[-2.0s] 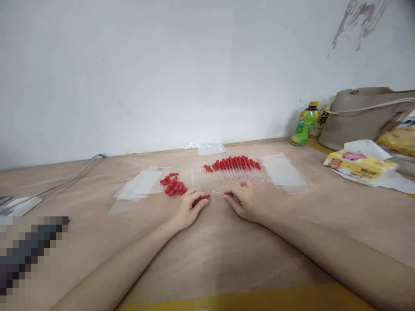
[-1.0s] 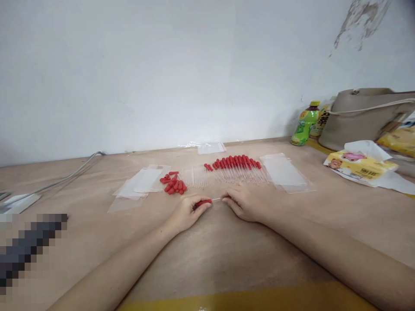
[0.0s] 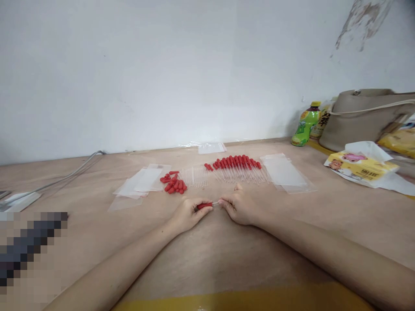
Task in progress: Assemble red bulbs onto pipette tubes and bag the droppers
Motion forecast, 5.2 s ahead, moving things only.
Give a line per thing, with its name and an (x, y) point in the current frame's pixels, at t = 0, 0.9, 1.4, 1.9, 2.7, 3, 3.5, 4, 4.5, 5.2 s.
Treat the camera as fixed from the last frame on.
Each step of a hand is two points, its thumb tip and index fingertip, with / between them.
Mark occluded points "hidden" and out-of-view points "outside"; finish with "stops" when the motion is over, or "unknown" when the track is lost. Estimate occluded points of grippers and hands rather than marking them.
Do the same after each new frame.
red rubber bulb: (205, 206) (216, 158) hidden hidden hidden hidden hidden hidden hidden hidden
clear pipette tube: (218, 203) (222, 167) hidden hidden hidden hidden hidden hidden hidden hidden
red rubber bulb: (174, 173) (174, 173) (174, 173) (174, 173) (174, 173) (174, 173) (175, 174) (192, 183) (202, 196) (201, 198)
clear pipette tube: hidden hidden hidden hidden (207, 177) (219, 178) (225, 186) (222, 188) (215, 195) (213, 198)
left hand: (211, 208)/(214, 205) (207, 204)/(209, 204) (207, 204)/(209, 204) (207, 205)/(209, 204) (207, 204)/(208, 204) (172, 168)/(174, 166) (174, 173)/(173, 173) (191, 183)/(191, 179) (202, 198)/(206, 198) (202, 202)/(208, 194)
right hand: (221, 201)/(225, 210) (221, 165)/(223, 172) (211, 172)/(220, 174) (211, 168)/(217, 172) (209, 173)/(211, 177) (222, 179)/(223, 180) (231, 191)/(225, 188) (230, 190)/(224, 190) (224, 196)/(219, 195) (222, 201)/(216, 201)

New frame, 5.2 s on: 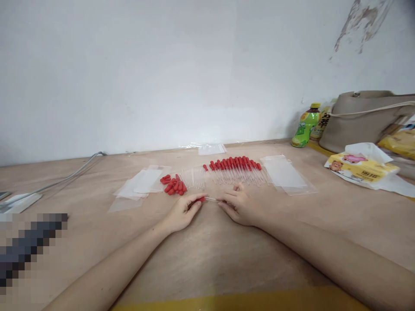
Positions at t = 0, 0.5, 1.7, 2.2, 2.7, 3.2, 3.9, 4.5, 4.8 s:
red rubber bulb: (201, 200) (201, 202) (200, 202) (202, 206) (213, 178) (217, 163) hidden hidden hidden
clear pipette tube: (213, 200) (213, 202) (215, 200) (217, 205) (226, 184) hidden hidden hidden hidden
clear pipette tube: hidden hidden hidden hidden hidden hidden (204, 180) (225, 183) (224, 187)
left hand: (202, 203)/(209, 195) (202, 205)/(210, 197) (205, 205)/(206, 202) (209, 209)/(211, 207) (204, 206)/(204, 192) (205, 206)/(206, 201) (204, 206)/(206, 204) (165, 172)/(164, 172) (173, 178)/(168, 178)
right hand: (222, 203)/(216, 202) (222, 204)/(217, 204) (224, 199)/(222, 202) (222, 203)/(226, 209) (229, 185)/(230, 191) (217, 169)/(222, 171) (205, 178)/(208, 177) (234, 190)/(230, 187) (232, 194)/(227, 190)

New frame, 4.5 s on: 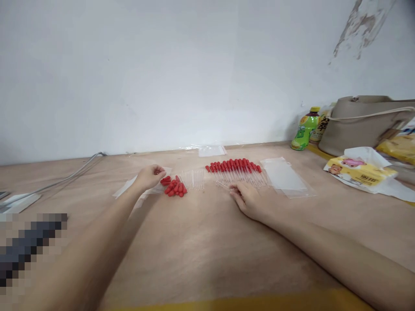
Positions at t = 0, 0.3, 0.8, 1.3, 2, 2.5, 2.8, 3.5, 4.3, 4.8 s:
red rubber bulb: (167, 178) (169, 180) (178, 178) (201, 203) (204, 200) (207, 206) (205, 207) (204, 206) (207, 205) (228, 163)
clear pipette tube: (226, 185) (225, 190) (224, 191) (222, 196) (217, 200) (218, 204) (218, 205) (218, 204) (219, 206) hidden
left hand: (166, 173)/(164, 173) (173, 179)/(169, 179) (184, 178)/(183, 176) (206, 206)/(204, 198) (207, 203)/(209, 202) (209, 209)/(212, 208) (210, 210)/(211, 208) (210, 210)/(211, 206) (208, 208)/(209, 197) (208, 208)/(209, 206)
right hand: (234, 192)/(231, 189) (233, 196)/(227, 192) (234, 194)/(228, 194) (228, 198)/(223, 197) (224, 203)/(220, 202) (226, 203)/(222, 207) (226, 204)/(224, 208) (226, 202)/(229, 208) (224, 205)/(228, 210) (228, 167)/(230, 174)

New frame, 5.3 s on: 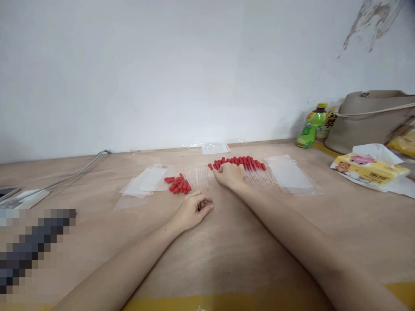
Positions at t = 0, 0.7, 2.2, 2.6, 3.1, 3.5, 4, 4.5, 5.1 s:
red rubber bulb: hidden hidden (205, 195) (207, 196) (209, 203) (206, 199) (207, 204) (207, 204) (225, 171)
clear pipette tube: hidden (211, 172) (223, 193) (220, 196) (221, 202) (220, 198) (220, 202) (220, 204) (233, 178)
left hand: (212, 206)/(213, 204) (213, 206)/(215, 202) (208, 198)/(211, 196) (210, 199)/(211, 198) (214, 205)/(215, 209) (212, 203)/(212, 199) (214, 207)/(215, 206) (214, 206)/(215, 205) (212, 206)/(212, 194)
right hand: (216, 169)/(221, 174) (214, 173)/(216, 175) (231, 195)/(227, 195) (228, 198)/(224, 200) (227, 202)/(221, 203) (228, 199)/(224, 198) (226, 201)/(225, 205) (223, 203)/(228, 211) (233, 180)/(238, 186)

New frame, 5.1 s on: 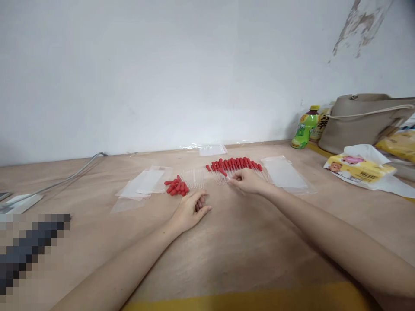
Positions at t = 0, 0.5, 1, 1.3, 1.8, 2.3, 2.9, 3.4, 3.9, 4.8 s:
red rubber bulb: (222, 172) (218, 163) hidden hidden hidden hidden hidden hidden hidden hidden
red rubber bulb: hidden hidden (177, 179) (177, 179) (176, 179) (188, 186) (205, 197) (204, 198) (207, 207) (205, 204)
clear pipette tube: hidden hidden hidden (204, 180) (222, 190) (223, 192) (220, 194) (217, 199) (219, 204) (218, 202)
left hand: (210, 207)/(210, 196) (210, 207)/(211, 205) (210, 207)/(212, 206) (209, 208)/(211, 206) (174, 174)/(171, 177) unknown
right hand: (230, 181)/(235, 187) (217, 168)/(222, 171) (205, 177)/(209, 175) (206, 178)/(208, 178) (232, 191)/(232, 194) (232, 192)/(230, 195) (229, 196)/(226, 197) (226, 202)/(224, 204) (229, 203)/(225, 207) (228, 203)/(218, 203)

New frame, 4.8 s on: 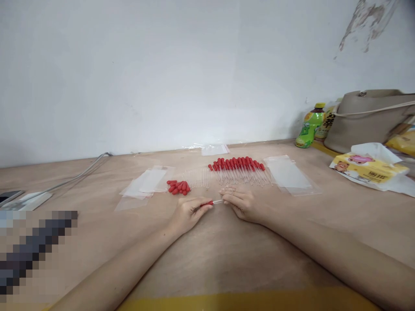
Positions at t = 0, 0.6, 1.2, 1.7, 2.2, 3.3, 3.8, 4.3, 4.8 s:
red rubber bulb: (207, 203) (209, 205) (209, 199) (232, 158) hidden hidden hidden hidden hidden
clear pipette tube: (219, 201) (218, 203) (222, 198) (238, 167) hidden hidden hidden hidden hidden
red rubber bulb: (172, 182) (172, 182) (172, 182) (172, 182) (172, 182) (172, 182) (175, 175) (206, 200) (207, 195)
clear pipette tube: hidden hidden hidden hidden hidden (216, 180) (223, 193) (222, 191) (219, 195)
left hand: (211, 207)/(214, 203) (212, 209)/(215, 204) (210, 209)/(207, 188) (215, 226)/(223, 203) unknown
right hand: (229, 202)/(220, 202) (223, 204)/(217, 205) (225, 198)/(219, 199) (239, 161)/(238, 164) (232, 168)/(232, 169) (219, 183)/(220, 184) (231, 196)/(226, 196) (232, 194)/(222, 192) (227, 198)/(222, 196)

